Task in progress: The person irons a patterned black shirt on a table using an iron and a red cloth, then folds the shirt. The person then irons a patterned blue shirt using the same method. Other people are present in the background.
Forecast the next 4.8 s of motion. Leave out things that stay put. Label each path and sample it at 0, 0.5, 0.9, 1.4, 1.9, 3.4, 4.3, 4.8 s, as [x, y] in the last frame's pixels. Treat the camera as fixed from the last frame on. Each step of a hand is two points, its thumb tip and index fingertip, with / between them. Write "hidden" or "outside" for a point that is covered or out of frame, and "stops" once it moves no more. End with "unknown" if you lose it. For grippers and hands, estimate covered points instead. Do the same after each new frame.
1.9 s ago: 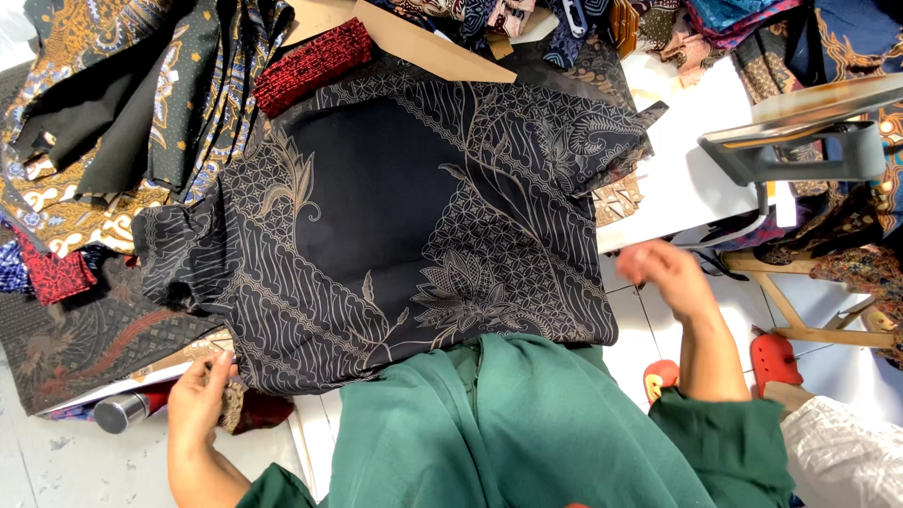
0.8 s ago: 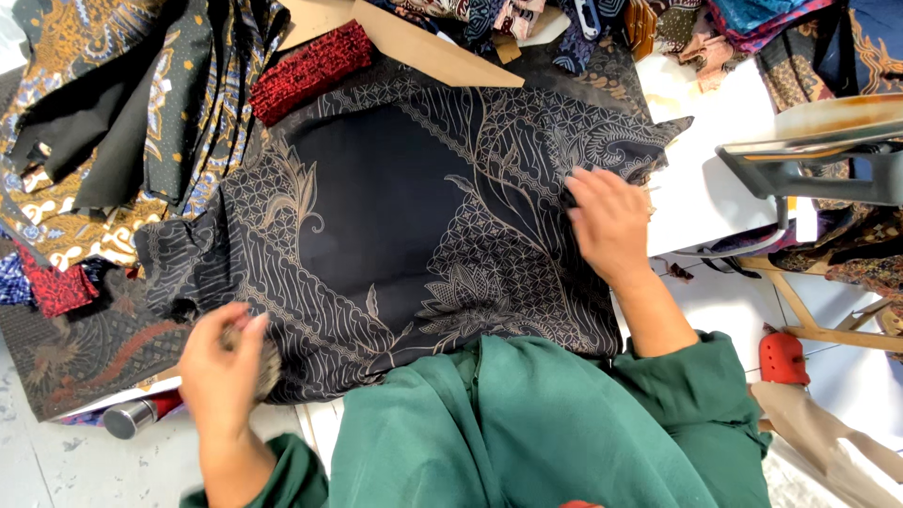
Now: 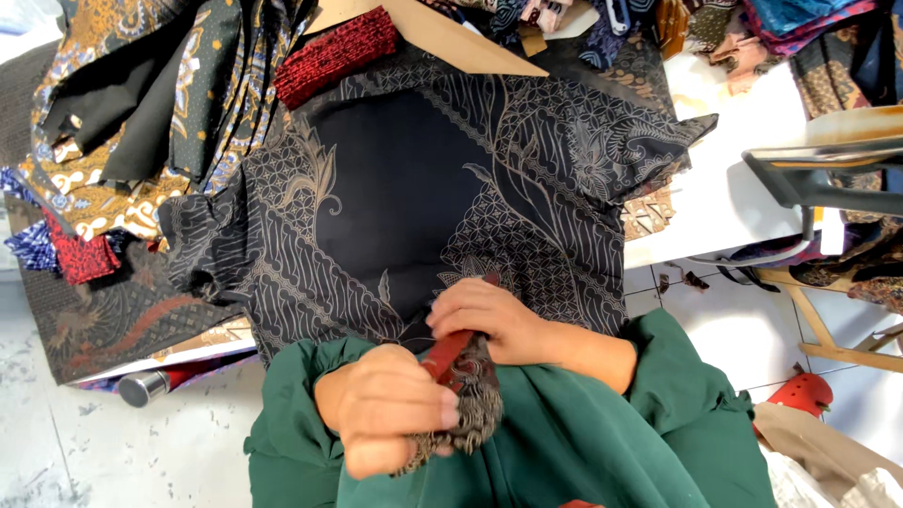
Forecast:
red patterned cloth strip: [460, 378] [434, 314] [450, 313] [468, 311] [362, 251] [323, 219] [88, 164] [88, 164]
gray and chrome iron: [832, 167] [832, 167] [832, 167] [832, 167] hidden hidden [317, 211] [326, 185]
left hand: [448, 428]/[403, 439] [372, 305]/[372, 298] [379, 317]/[384, 307] [382, 323]/[397, 313] [326, 247]/[323, 235] [399, 221]/[370, 176] [237, 269]/[192, 254] [234, 267]/[205, 251]
right hand: [456, 348]/[444, 336] [562, 304]/[563, 292] [605, 284]/[600, 276] [622, 252]/[615, 243] [527, 172]/[522, 165] [594, 160]/[616, 142] [342, 212]/[356, 176] [353, 206]/[366, 174]

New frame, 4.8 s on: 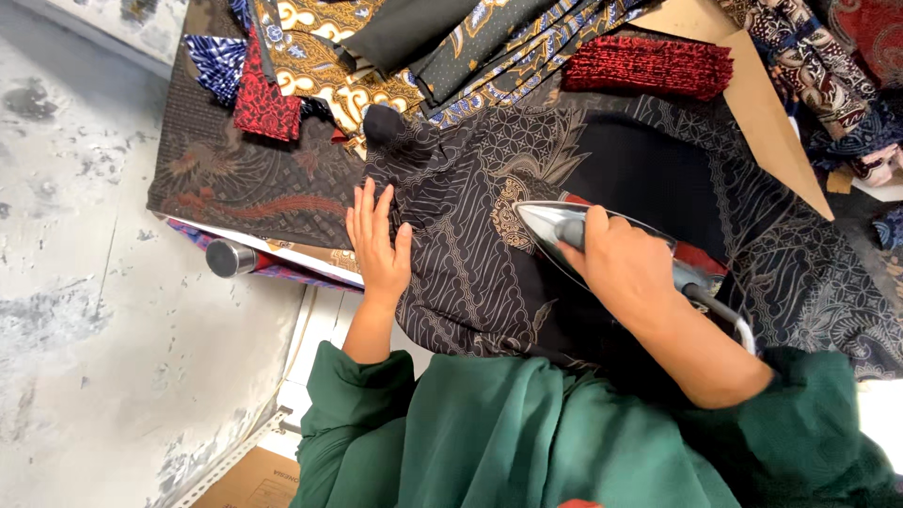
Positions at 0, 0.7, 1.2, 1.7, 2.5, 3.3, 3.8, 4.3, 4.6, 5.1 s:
red patterned cloth strip: [581, 219] [581, 219] [581, 219] [581, 219] [581, 219] [581, 219] [581, 219] [594, 211] [578, 217] [591, 246]
gray and chrome iron: [607, 251] [583, 206] [579, 205] [583, 207] [614, 279] [618, 279] [602, 262] [611, 275] [627, 280] [661, 309]
right hand: [561, 250]/[598, 233] [575, 186]/[610, 179] [568, 178]/[604, 172] [568, 177]/[604, 171] [599, 251]/[637, 243] [606, 260]/[641, 247] [586, 247]/[601, 219] [594, 248]/[616, 228] [622, 252]/[651, 233] [664, 290]/[695, 269]

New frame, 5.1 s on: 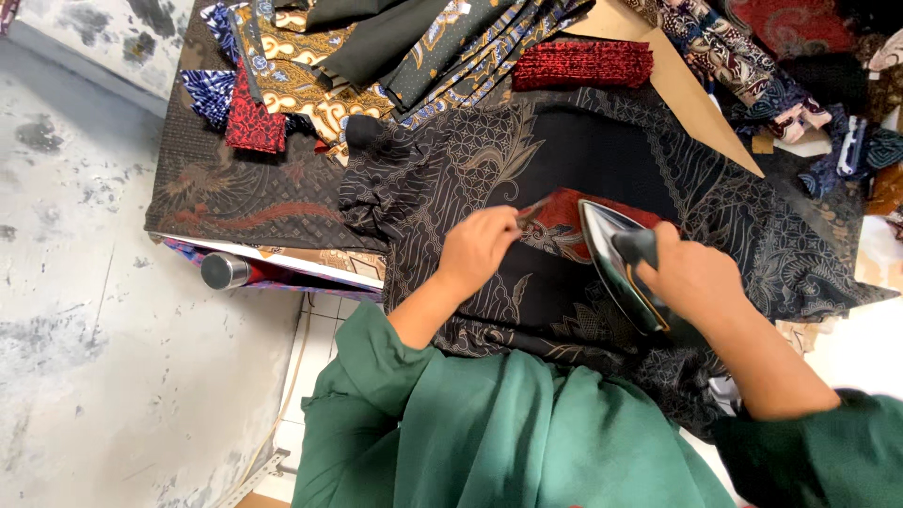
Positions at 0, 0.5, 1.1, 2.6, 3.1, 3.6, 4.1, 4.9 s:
red patterned cloth strip: [564, 223] [615, 258] [516, 247] [513, 198] [514, 199] [517, 200] [515, 237] [630, 270]
gray and chrome iron: [629, 268] [800, 348] [701, 304] [575, 237] [579, 238] [580, 241] [642, 326] [862, 435]
left hand: [516, 232]/[510, 224] [585, 328]/[595, 318] [436, 159]/[429, 154] [498, 153]/[486, 151] [499, 153]/[487, 151] [502, 152]/[487, 149] [491, 233]/[483, 222] [591, 231]/[612, 218]
right hand: [639, 262]/[667, 240] [821, 353]/[839, 354] [700, 307]/[743, 294] [561, 221]/[598, 208] [562, 221]/[600, 210] [564, 223]/[603, 213] [632, 303]/[668, 291] [889, 443]/[878, 446]

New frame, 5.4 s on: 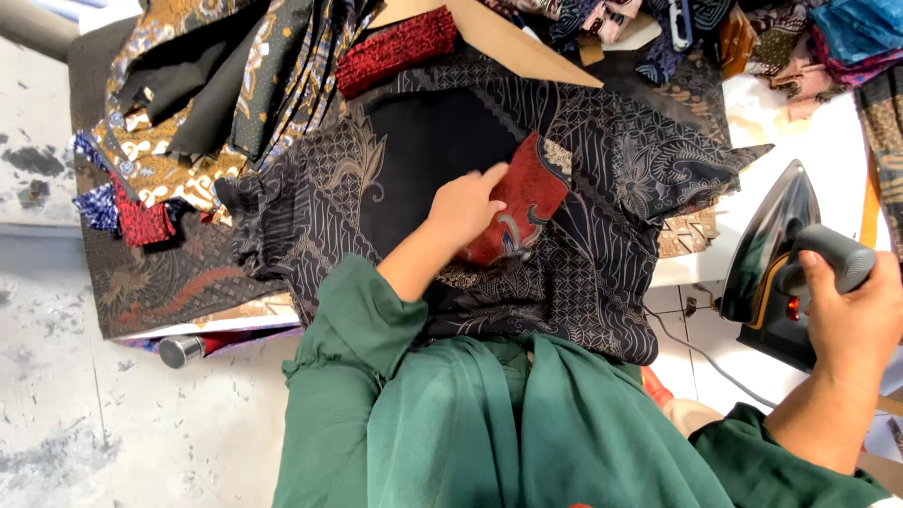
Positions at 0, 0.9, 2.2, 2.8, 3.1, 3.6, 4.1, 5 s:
red patterned cloth strip: [519, 205] [527, 201] [526, 225] [526, 222] [490, 212] stops
gray and chrome iron: [787, 271] [874, 192] [884, 178] [884, 178] [881, 193] [556, 218] [547, 201] [550, 203]
left hand: [502, 203]/[502, 158] [517, 227]/[511, 214] [580, 264]/[596, 212] [578, 266]/[594, 213] [506, 217]/[511, 186] [452, 200]/[438, 194] stops
right hand: [812, 271]/[842, 280] outside [653, 159]/[673, 121] [680, 203]/[765, 173] outside [512, 252]/[545, 229] [509, 245]/[536, 227] [508, 241]/[537, 225]

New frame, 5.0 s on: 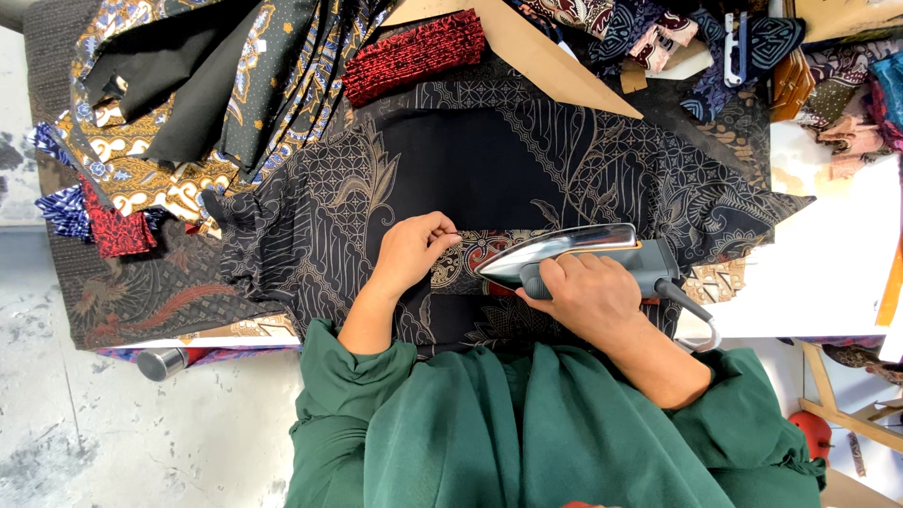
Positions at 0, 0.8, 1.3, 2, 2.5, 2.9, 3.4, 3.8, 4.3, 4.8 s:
red patterned cloth strip: [497, 254] [497, 254] [497, 254] [497, 254] [497, 254] [549, 276] [553, 409] [434, 356] [353, 299] [335, 299]
gray and chrome iron: [576, 262] [576, 264] [592, 272] [575, 281] [590, 290] [701, 326] outside outside stops
left hand: [458, 238]/[450, 234] [457, 237]/[451, 234] [459, 237]/[451, 232] [454, 250]/[447, 244] [453, 252]/[446, 243] [466, 268]/[458, 255] [458, 436]/[445, 413] [367, 292]/[373, 279] [334, 177]/[302, 142] [274, 168]/[270, 169]
right hand: [524, 292]/[559, 282] [524, 296]/[561, 283] [532, 303]/[566, 285] [523, 306]/[558, 289] [534, 297]/[573, 284] [694, 291]/[708, 270] outside outside [651, 174]/[675, 140] [722, 145]/[722, 150]

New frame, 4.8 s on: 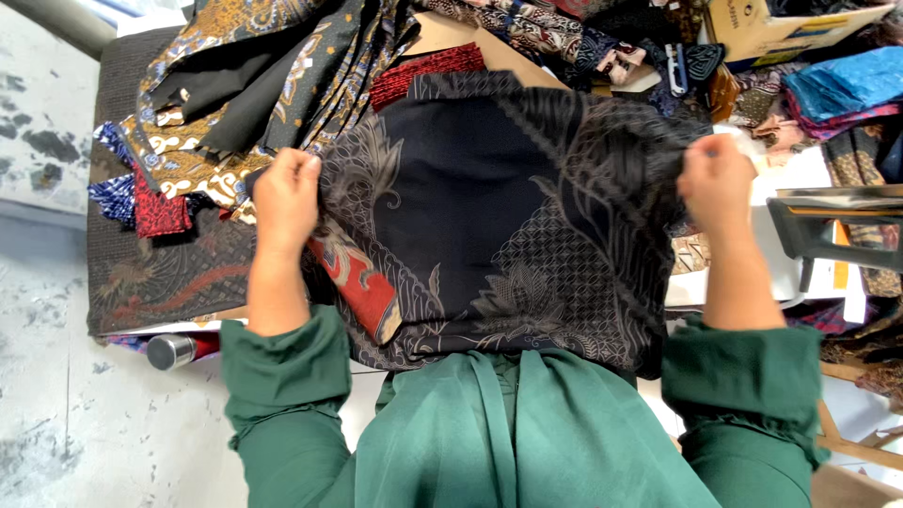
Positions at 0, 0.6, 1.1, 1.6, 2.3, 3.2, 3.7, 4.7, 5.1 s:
black patterned shirt: [497, 247] [517, 170] [510, 176] [516, 173] [515, 181] [523, 187] [526, 181] [513, 189] [502, 186]
red patterned cloth strip: [356, 282] [369, 205] [326, 394] [363, 356] [366, 366] [359, 327] [360, 290] hidden hidden
left hand: [313, 160]/[309, 162] [310, 57]/[301, 55] [332, 312]/[327, 312] [350, 302]/[353, 314] [350, 317]/[351, 316] [315, 247]/[319, 245] [341, 184]/[345, 184] [354, 316]/[349, 316] [351, 268]/[356, 254]
right hand: [693, 149]/[695, 154] [710, 79]/[735, 50] [693, 297]/[688, 295] [730, 278]/[733, 283] [697, 301]/[696, 302] [756, 225]/[758, 227] [727, 148]/[711, 160] [726, 284]/[728, 280] [651, 63]/[667, 34]

